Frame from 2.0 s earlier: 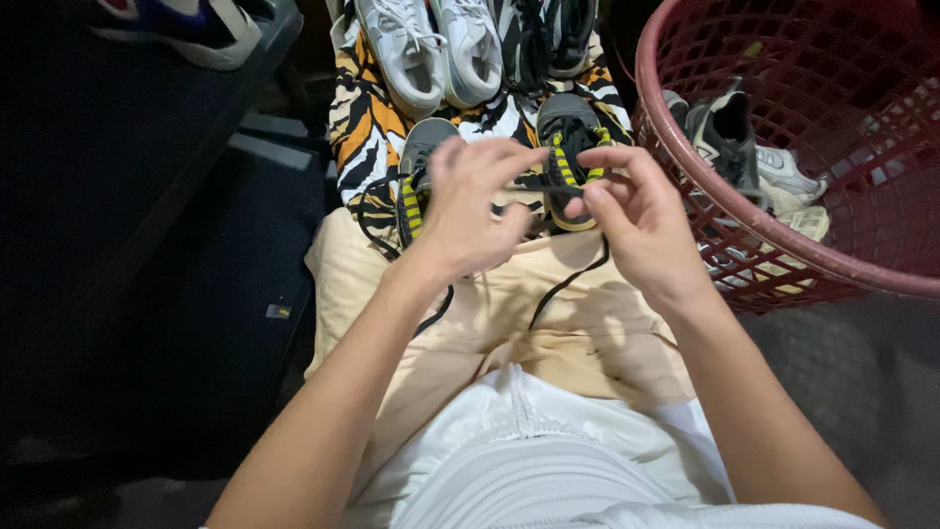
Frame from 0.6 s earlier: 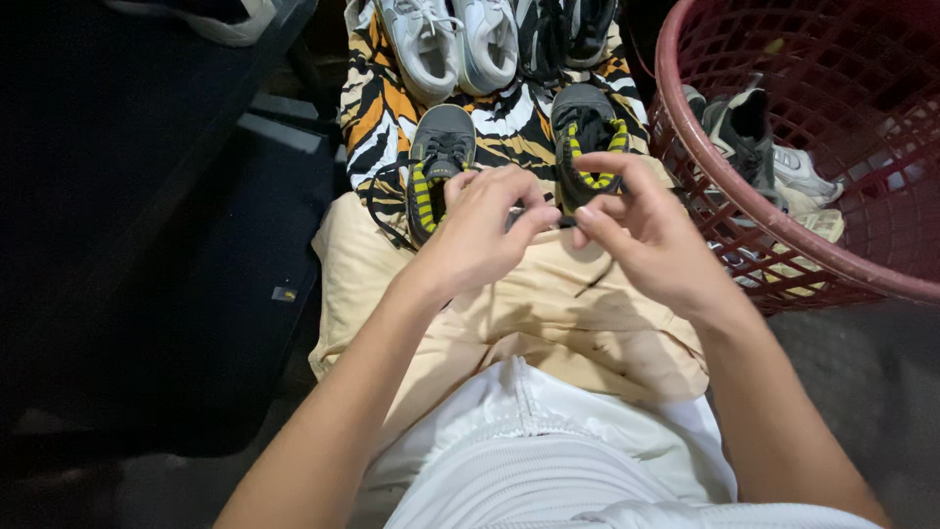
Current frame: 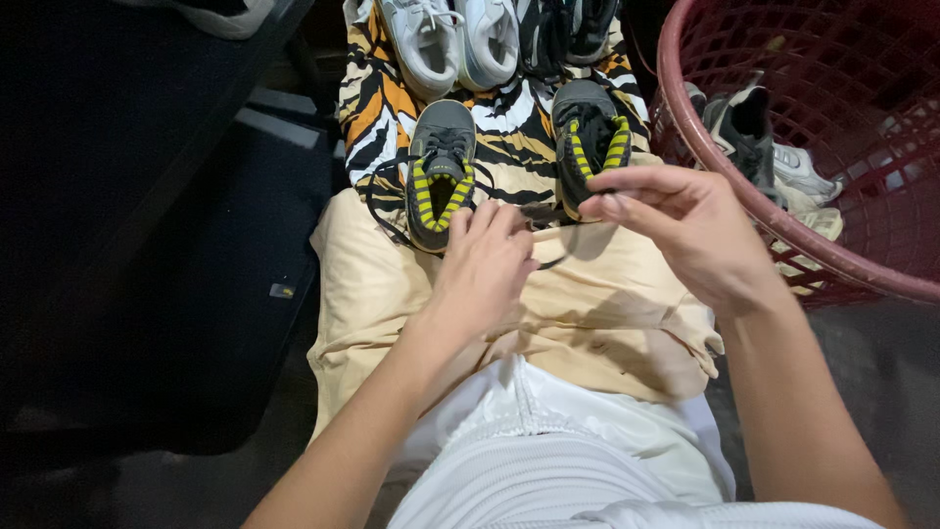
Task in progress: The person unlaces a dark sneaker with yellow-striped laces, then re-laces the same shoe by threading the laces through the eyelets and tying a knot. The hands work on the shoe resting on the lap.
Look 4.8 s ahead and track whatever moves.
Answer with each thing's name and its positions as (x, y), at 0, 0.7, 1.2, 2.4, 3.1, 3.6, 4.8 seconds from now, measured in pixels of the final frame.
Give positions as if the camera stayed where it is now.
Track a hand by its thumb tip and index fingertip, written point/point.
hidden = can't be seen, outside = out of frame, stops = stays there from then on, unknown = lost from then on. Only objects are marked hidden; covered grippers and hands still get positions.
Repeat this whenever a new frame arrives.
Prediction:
gray sneaker with yellow-striped lining: (439, 173) (433, 184) (423, 183) (422, 174) (417, 170) (433, 152) (453, 162)
black shoelace: (564, 247) (441, 289) (442, 290) (440, 289) (377, 165) (440, 283) (440, 163)
left hand: (533, 267)/(527, 250) (417, 170)/(401, 167) (392, 169)/(385, 169) (394, 166)/(394, 163) (334, 165)/(344, 164) (409, 184)/(405, 192) (444, 178)/(433, 187)
right hand: (613, 207)/(598, 189) (440, 161)/(439, 146) (425, 171)/(425, 165) (416, 177)/(416, 167) (460, 177)/(477, 189) (481, 179)/(495, 188) (493, 185)/(511, 188)

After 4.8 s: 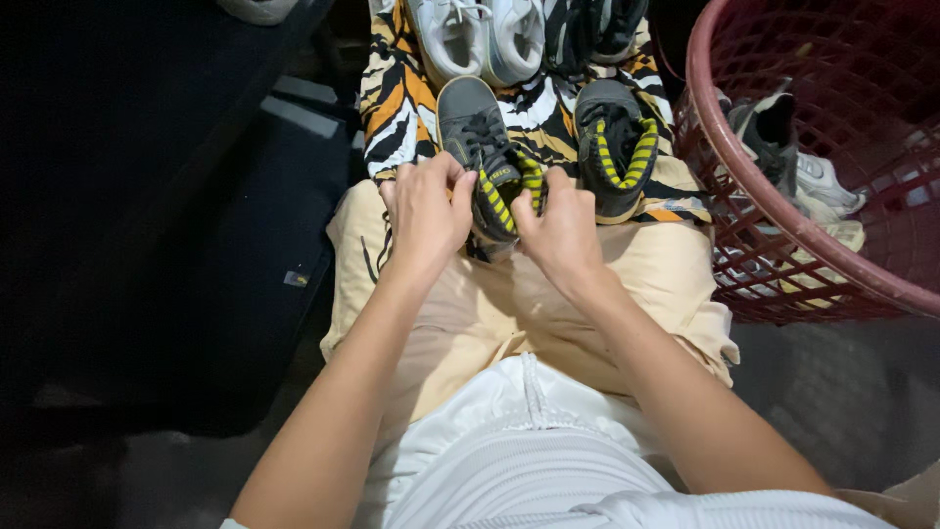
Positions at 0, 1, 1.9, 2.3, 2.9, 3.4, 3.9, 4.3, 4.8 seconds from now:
gray sneaker with yellow-striped lining: (485, 159) (462, 161) (454, 170) (451, 166) (475, 176) stops
black shoelace: (467, 159) (425, 189) (425, 258) (423, 252) (492, 173) (585, 214) (520, 177) (547, 152) (432, 258)
left hand: (471, 175)/(459, 183) (411, 174)/(412, 172) (420, 135)/(403, 114) (418, 133)/(418, 122) (474, 172)/(468, 166) (527, 173)/(532, 136) (431, 214)/(426, 212) (521, 136)/(541, 148) (481, 155)/(486, 157)
right hand: (520, 185)/(537, 188) (487, 185)/(508, 190) (467, 177)/(476, 158) (453, 181)/(461, 145) (497, 164)/(495, 143) (552, 156)/(547, 141) (588, 140)/(585, 132) (524, 156)/(518, 159) (503, 126)/(489, 142)

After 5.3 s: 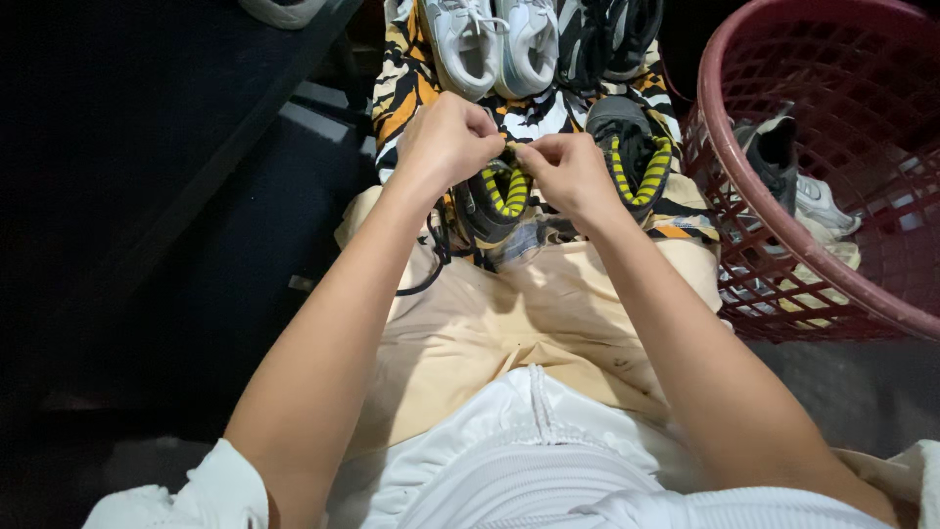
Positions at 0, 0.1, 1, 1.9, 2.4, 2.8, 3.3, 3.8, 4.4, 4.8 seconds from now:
gray sneaker with yellow-striped lining: (491, 185) (496, 188) (495, 179) (483, 155) (515, 177) (499, 159) (501, 152) (502, 146) (499, 184) (499, 181)
black shoelace: (439, 253) (430, 264) (525, 158) (536, 161) (527, 181) (536, 208) (533, 243) (558, 234) (547, 291) (558, 291)
left hand: (497, 144)/(491, 140) (502, 153)/(496, 146) (506, 161)/(501, 162) (475, 174)/(443, 140) (489, 198)/(479, 183) (466, 183)/(451, 178) (477, 177)/(462, 171) (474, 176)/(460, 174) (473, 181)/(461, 193) (463, 176)/(461, 199)
right hand: (523, 154)/(525, 159) (529, 152)/(521, 162) (533, 159)/(524, 166) (588, 150)/(580, 152) (547, 202)/(551, 213) (566, 225)/(569, 224) (533, 182)/(534, 169) (564, 214)/(562, 204) (534, 194)/(535, 202) (547, 180)/(548, 188)

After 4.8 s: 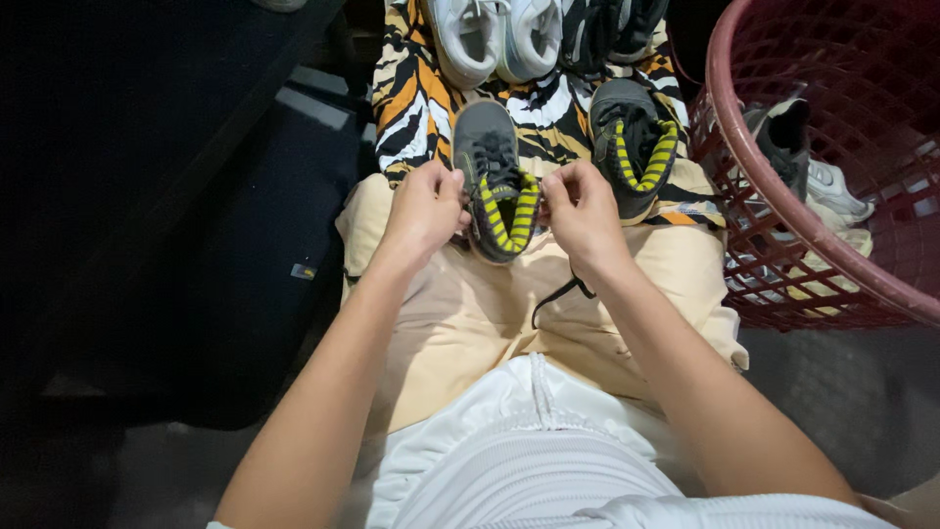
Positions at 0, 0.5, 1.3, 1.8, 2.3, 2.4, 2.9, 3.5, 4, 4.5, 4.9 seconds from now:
gray sneaker with yellow-striped lining: (495, 179) (478, 164) (473, 127) (473, 127) (473, 127) (473, 127) (473, 127) (484, 164) stops
black shoelace: (555, 291) (555, 264) (578, 190) (608, 162) (623, 164) (621, 157) (715, 140) (547, 201) (516, 226) (482, 164) (459, 157)
left hand: (458, 173)/(457, 197) (438, 141)/(433, 168) (550, 166)/(560, 166) (579, 139)/(575, 142) (593, 148)/(578, 156) (572, 128)/(556, 136) (598, 183)/(577, 190) (489, 178)/(457, 177) (466, 169)/(449, 165) (467, 169)/(451, 163) (457, 154)/(446, 151)
right hand: (545, 178)/(545, 185) (525, 153)/(521, 164) (601, 183)/(594, 196) (644, 183)/(633, 197) (660, 186)/(653, 203) (690, 178)/(683, 199) (903, 70)/(779, 102) (533, 114)/(532, 109) (489, 161)/(496, 155) (485, 162)/(492, 158) (479, 159)/(485, 154)

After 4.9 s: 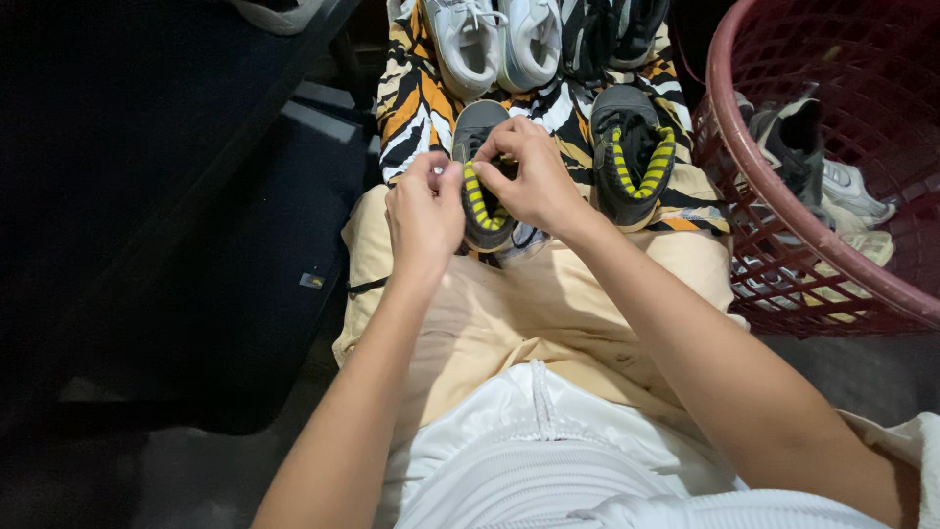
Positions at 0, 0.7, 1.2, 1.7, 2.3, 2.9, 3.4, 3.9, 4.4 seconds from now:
black shoelace: (458, 168) (419, 151) (446, 194) (365, 207) (458, 193) (449, 234) (459, 222) (451, 259) (451, 257)
left hand: (456, 165)/(446, 162) (350, 144)/(356, 149) (458, 185)/(451, 189) (333, 184)/(347, 194) (457, 203)/(452, 203) (448, 209)/(451, 222) (455, 205)/(455, 204) (458, 196)/(455, 218) (447, 205)/(457, 218)
right hand: (478, 169)/(483, 163) (499, 189)/(531, 192) (496, 163)/(506, 110) (513, 158)/(542, 146) (489, 195)/(514, 193) (499, 196)/(518, 194) (499, 195)/(518, 193) (496, 197)/(514, 193) (504, 197)/(515, 180)

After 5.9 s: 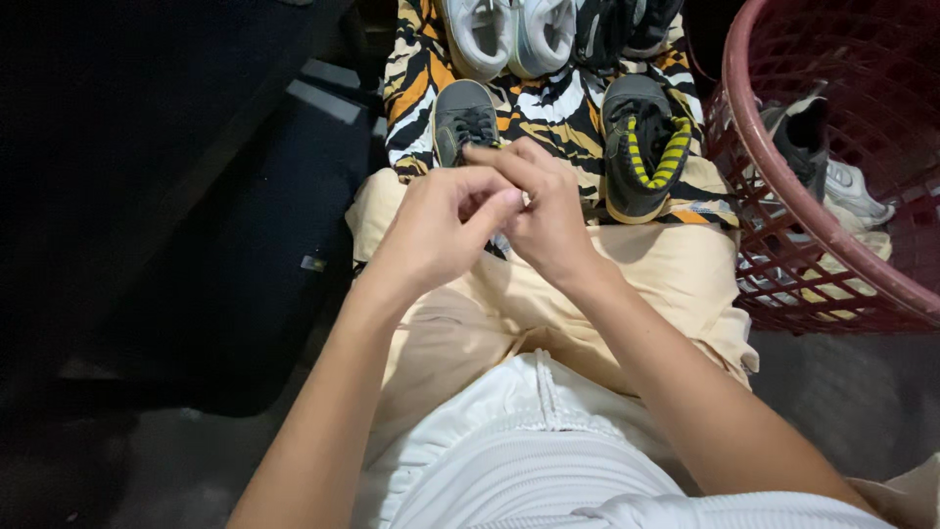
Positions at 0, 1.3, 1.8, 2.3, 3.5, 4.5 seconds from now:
gray sneaker with yellow-striped lining: (466, 132) (482, 144) (482, 144) (482, 144) (482, 144) (479, 172)
black shoelace: (477, 141) (572, 208) (521, 197) (501, 231) (526, 219) (492, 155)
left hand: (517, 197)/(515, 210) (506, 187)/(500, 191) (495, 196)/(487, 194) (503, 212)/(500, 217) (472, 207)/(464, 204) (480, 151)/(472, 149)
right hand: (491, 192)/(475, 147) (560, 192)/(556, 183) (542, 205)/(532, 206) (513, 229)/(508, 206) (579, 227)/(575, 239) (506, 156)/(513, 149)

